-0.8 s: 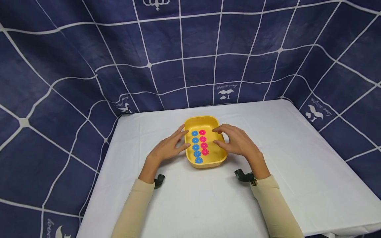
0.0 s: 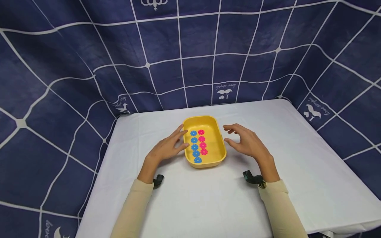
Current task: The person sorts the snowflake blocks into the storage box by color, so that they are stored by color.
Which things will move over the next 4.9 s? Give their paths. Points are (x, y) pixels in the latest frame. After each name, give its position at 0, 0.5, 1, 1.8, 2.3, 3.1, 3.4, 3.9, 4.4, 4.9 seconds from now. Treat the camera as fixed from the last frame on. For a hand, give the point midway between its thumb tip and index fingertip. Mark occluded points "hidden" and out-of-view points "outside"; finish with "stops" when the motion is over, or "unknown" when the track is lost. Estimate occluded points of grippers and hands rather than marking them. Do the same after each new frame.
right hand: (223, 135) (236, 133) (253, 134) (253, 142) (252, 147) (251, 146) stops

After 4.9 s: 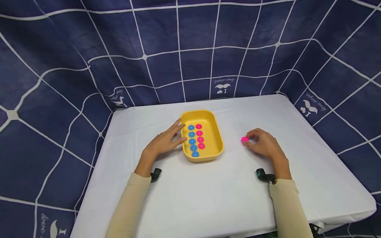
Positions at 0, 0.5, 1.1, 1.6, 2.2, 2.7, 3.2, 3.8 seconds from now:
pink snowflake block: (245, 139) (246, 131) (227, 133) (210, 136) (203, 143) (203, 149) (202, 152) (202, 152)
right hand: (246, 140) (247, 132) (228, 134) (209, 138) (202, 145) (201, 151) stops

